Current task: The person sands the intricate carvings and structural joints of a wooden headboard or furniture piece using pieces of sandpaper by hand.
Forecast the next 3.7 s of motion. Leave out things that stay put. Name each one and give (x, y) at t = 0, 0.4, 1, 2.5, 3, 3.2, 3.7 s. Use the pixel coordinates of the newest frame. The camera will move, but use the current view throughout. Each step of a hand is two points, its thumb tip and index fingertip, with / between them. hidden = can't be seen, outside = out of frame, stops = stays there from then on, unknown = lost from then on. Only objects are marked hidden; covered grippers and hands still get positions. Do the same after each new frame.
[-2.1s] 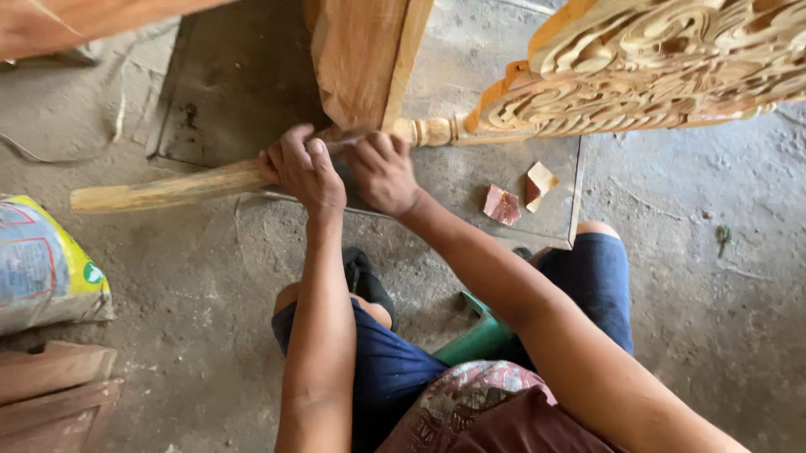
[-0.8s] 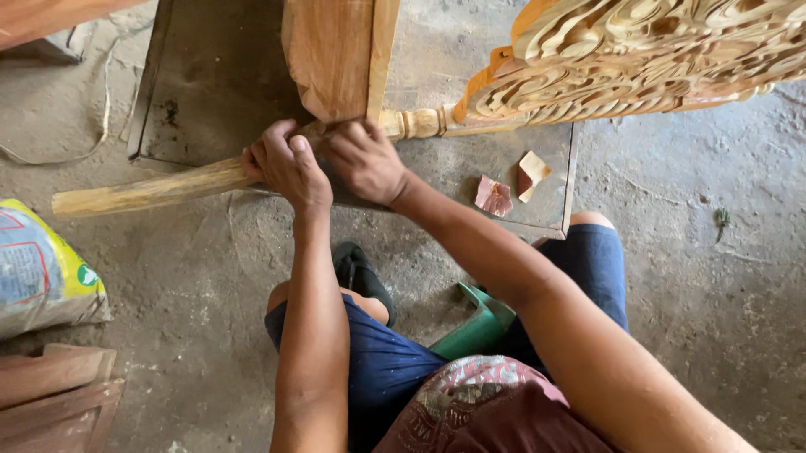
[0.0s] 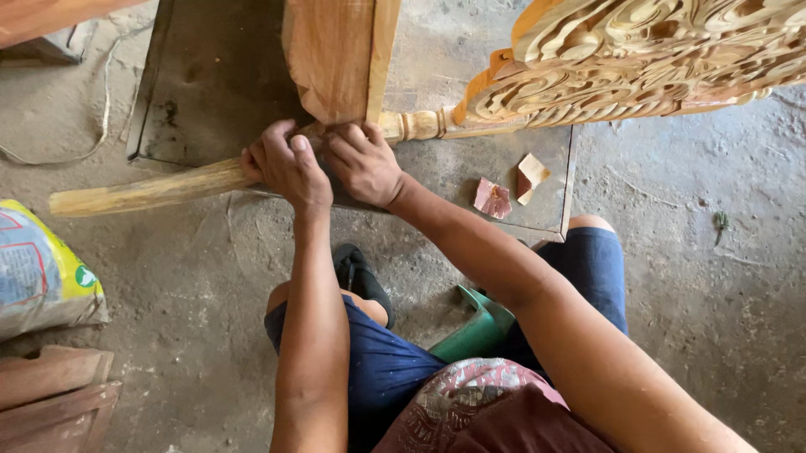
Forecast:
worn folded sandpaper piece: hidden hidden (322, 136) (440, 261) (411, 269) (416, 266) (462, 253)
tan sandpaper piece: (530, 177) (530, 177) (530, 177) (530, 177) (517, 166) (483, 196) (512, 240)
left hand: (298, 138)/(293, 123) (299, 141)/(290, 123) (293, 141)/(293, 123) (447, 259)/(442, 258) (419, 274)/(417, 266) (423, 272)/(419, 272) (489, 263)/(468, 222)
right hand: (338, 165)/(327, 142) (344, 164)/(328, 142) (330, 158)/(317, 143) (526, 192)/(543, 186) (508, 180)/(513, 173) (479, 205)/(493, 189) (496, 252)/(529, 217)

